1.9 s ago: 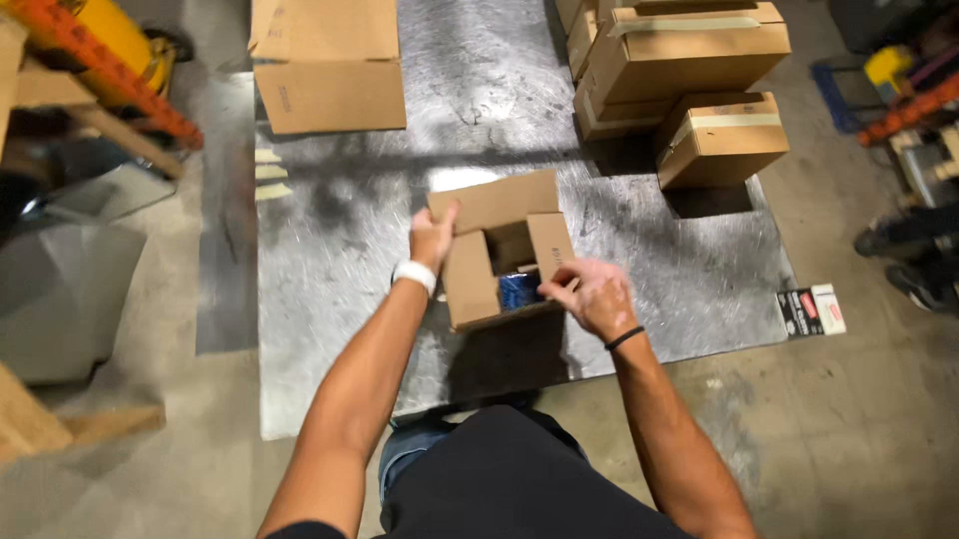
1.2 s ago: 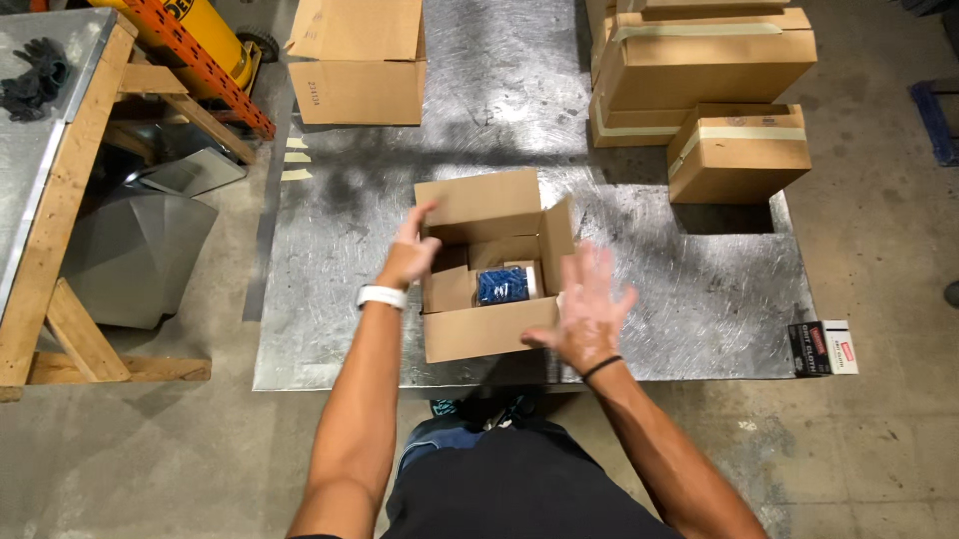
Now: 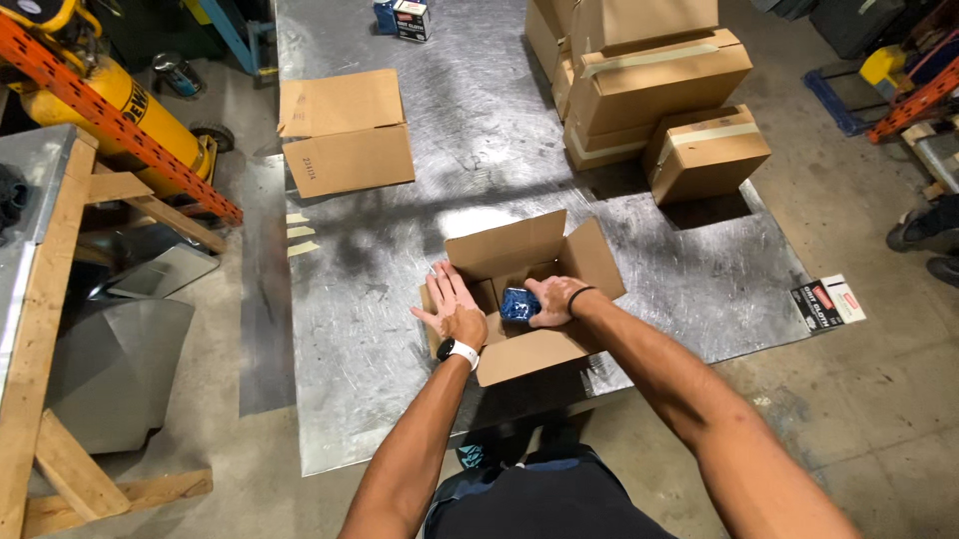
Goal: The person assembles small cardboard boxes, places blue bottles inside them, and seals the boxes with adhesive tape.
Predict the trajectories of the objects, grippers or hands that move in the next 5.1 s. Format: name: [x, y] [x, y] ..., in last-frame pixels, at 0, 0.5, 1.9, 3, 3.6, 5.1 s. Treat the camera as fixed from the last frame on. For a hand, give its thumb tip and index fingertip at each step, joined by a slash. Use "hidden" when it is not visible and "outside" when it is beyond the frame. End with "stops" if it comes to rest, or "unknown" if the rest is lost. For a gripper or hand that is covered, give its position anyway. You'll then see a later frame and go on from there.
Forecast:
small cardboard box: [521, 296] [484, 311] [491, 299] [511, 262] [504, 267] [511, 261]
blue bottle with white lid: [523, 304] [626, 249] [783, 236] stops
strip of masking tape: hidden hidden hidden [509, 251] [503, 257] [483, 261]
left hand: [460, 307]/[447, 265] [455, 311]/[440, 282] [436, 288]/[411, 288] [437, 283]/[439, 283] [444, 291]/[442, 286] [388, 275]/[371, 281]
right hand: [528, 330]/[528, 293] [643, 276]/[643, 219] [576, 249]/[581, 248] [569, 260]/[576, 249] [565, 266]/[571, 252] [459, 317]/[475, 304]

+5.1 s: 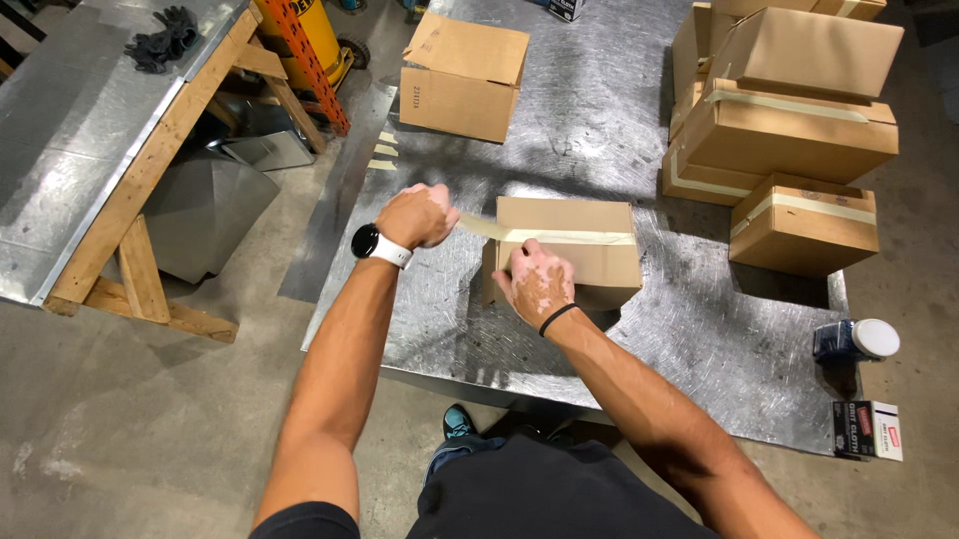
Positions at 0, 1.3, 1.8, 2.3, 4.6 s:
small cardboard box: [569, 252] [565, 268] stops
strip of masking tape: [542, 235] hidden [683, 136] [446, 171] [371, 166]
right hand: [499, 275]/[518, 270] [541, 275]/[544, 260] [661, 69]/[680, 69] [429, 41]/[444, 33] [341, 194]/[368, 168]

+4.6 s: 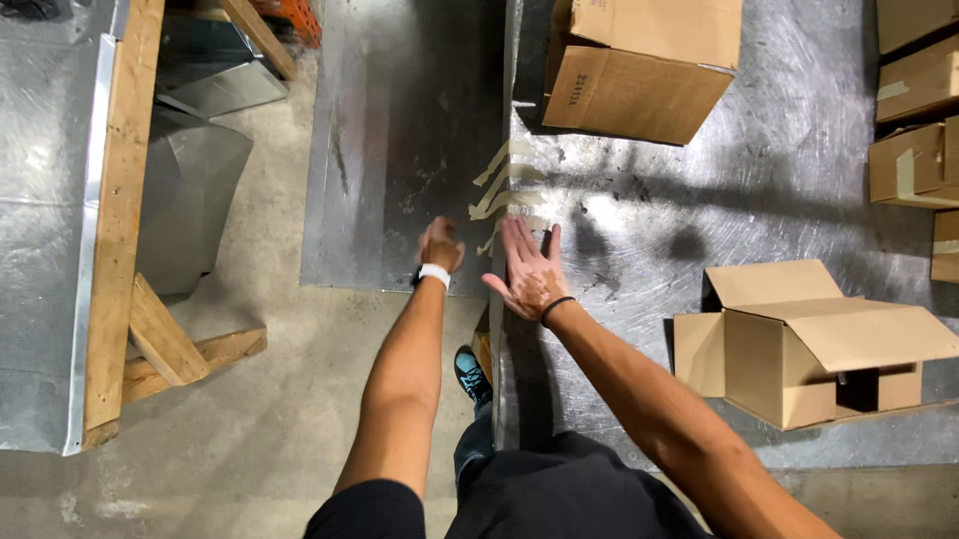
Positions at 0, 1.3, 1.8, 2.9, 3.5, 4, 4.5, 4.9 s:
small cardboard box: [817, 347] [829, 366] [821, 358] [780, 361] [883, 286] [712, 29] [606, 35] [624, 34]
left hand: [462, 246]/[453, 230] [845, 417]/[821, 356] [805, 384]/[801, 329] [717, 384]/[690, 351] [765, 373]/[753, 380] [641, 153]/[630, 147] [566, 122]/[562, 130] [664, 175]/[658, 206]
right hand: [482, 269]/[503, 218] [893, 404]/[879, 357] [873, 393]/[906, 374] [775, 391]/[782, 379] [910, 338]/[905, 320] [783, 283]/[742, 273] [760, 305]/[726, 303] [814, 309]/[774, 307]

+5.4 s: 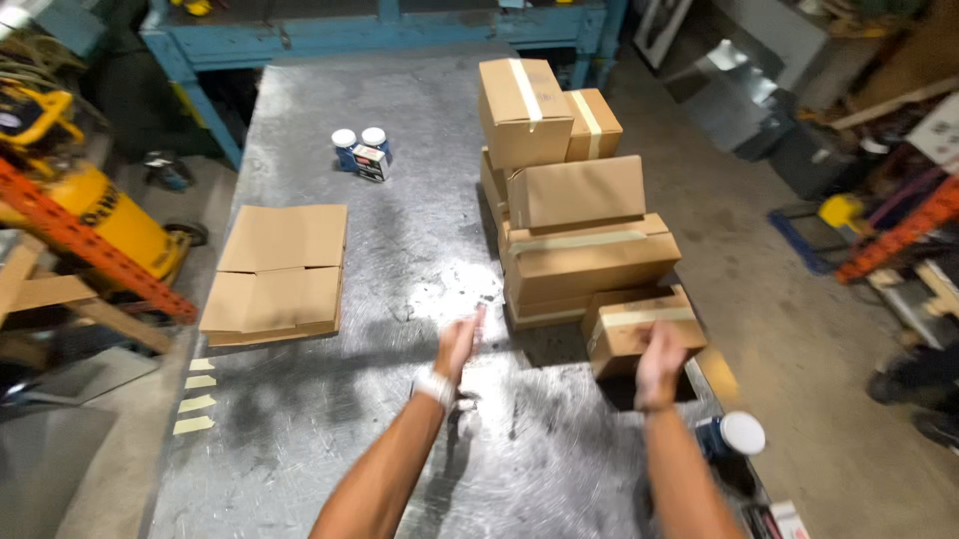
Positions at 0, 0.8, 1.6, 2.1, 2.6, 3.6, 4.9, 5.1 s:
small cardboard box with printed stamps: [577, 192] [588, 193] [472, 390] [436, 490] [422, 502] [409, 509] stops
strip of masking tape: hidden hidden [473, 391] [420, 507] [406, 534] outside [109, 470] [150, 454]
left hand: [490, 312]/[486, 325] [547, 175]/[524, 177] [410, 435]/[384, 407] [368, 516]/[358, 504] [349, 506]/[348, 511] outside/[550, 537] [140, 458]/[152, 456] [160, 450]/[174, 449]
right hand: [656, 319]/[638, 330] [656, 151]/[646, 163] [542, 396]/[556, 355] [489, 523]/[508, 484] outside outside [146, 460]/[162, 449] [200, 440]/[210, 438]

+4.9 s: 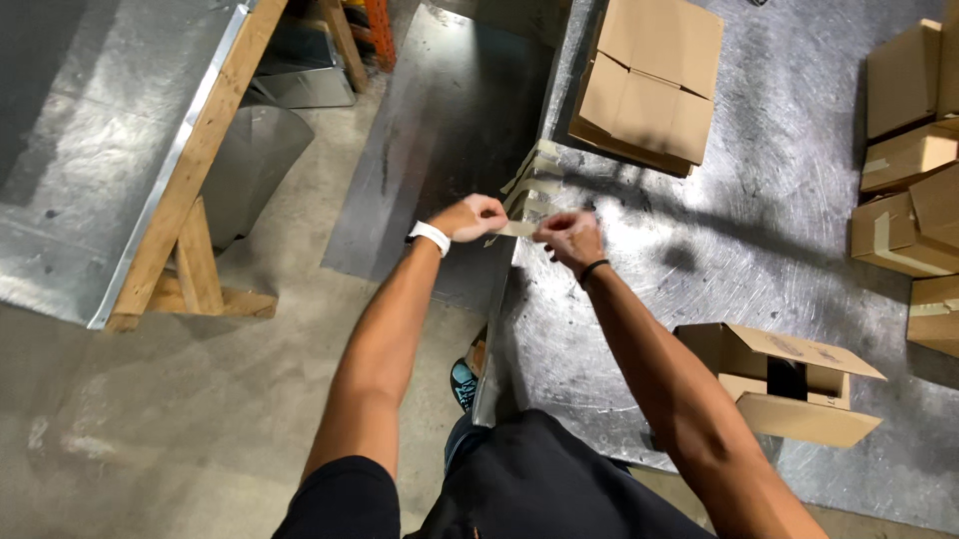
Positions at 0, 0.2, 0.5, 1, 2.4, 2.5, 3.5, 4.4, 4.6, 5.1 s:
small cardboard box with printed stamps: [779, 383] [779, 383] [779, 383] [779, 383] [766, 405] [762, 406] [751, 364] [740, 369] [738, 364] [714, 359]
blue bottle with white lid: hidden hidden hidden hidden [766, 376] [766, 376] [766, 376] [843, 382] outside outside
left hand: [507, 223]/[506, 223] [510, 220]/[509, 223] [512, 216]/[511, 224] [515, 219]/[507, 220] [813, 431]/[785, 369] [801, 425]/[772, 377] [726, 324]/[732, 295] [720, 322]/[719, 298] [718, 321]/[719, 296] [713, 320]/[710, 297]
right hand: [532, 231]/[539, 226] [534, 226]/[539, 227] [536, 226]/[542, 231] [540, 232]/[554, 235] [791, 456]/[787, 409] [783, 457]/[787, 410] [775, 465]/[804, 400] [842, 416]/[880, 370] outside outside

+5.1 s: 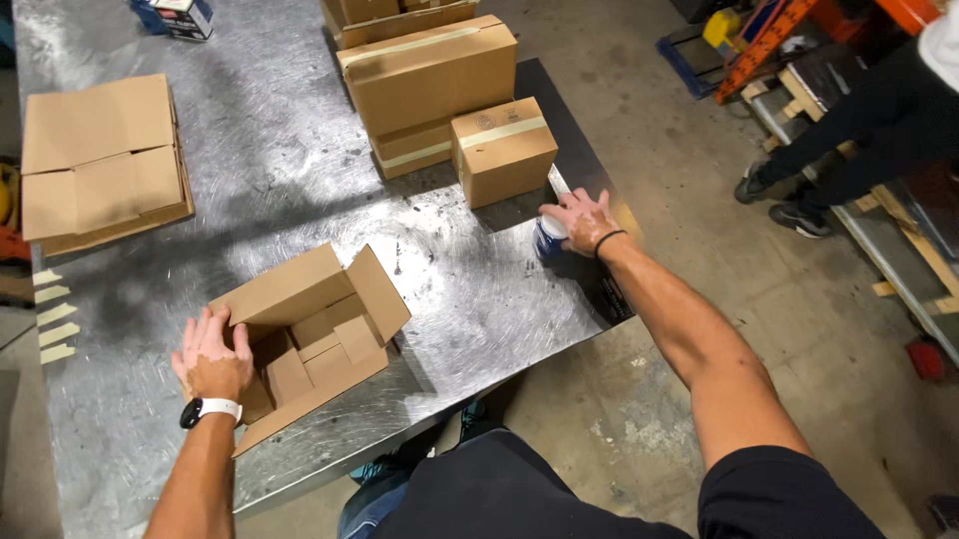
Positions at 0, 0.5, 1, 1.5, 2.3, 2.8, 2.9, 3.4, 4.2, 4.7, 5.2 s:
small cardboard box with printed stamps: [310, 344] [308, 347] [292, 343] [194, 290] [306, 325] [298, 330] [294, 329] [269, 328] [240, 344] [252, 338] [221, 357]
strip of masking tape: hidden hidden hidden hidden [320, 307] [306, 305] [302, 305] [278, 309] [297, 298] [431, 256] [414, 379]
left hand: [243, 326]/[229, 309] [243, 337]/[225, 307] [203, 342]/[147, 347] [17, 334]/[100, 318] [239, 380]/[246, 356] [240, 347]/[243, 346] [237, 348]/[244, 346] [185, 344]/[200, 345] [209, 358]/[160, 309] [260, 351]/[233, 309] [384, 383]/[331, 298]
right hand: [564, 247]/[540, 210] [554, 261]/[530, 211] [371, 285]/[386, 259] [373, 242]/[362, 238] [400, 293]/[409, 284] [372, 294]/[379, 293] [364, 297]/[373, 295] [267, 353]/[271, 325] [206, 327]/[225, 328] [483, 239]/[497, 249] [377, 336]/[366, 296]

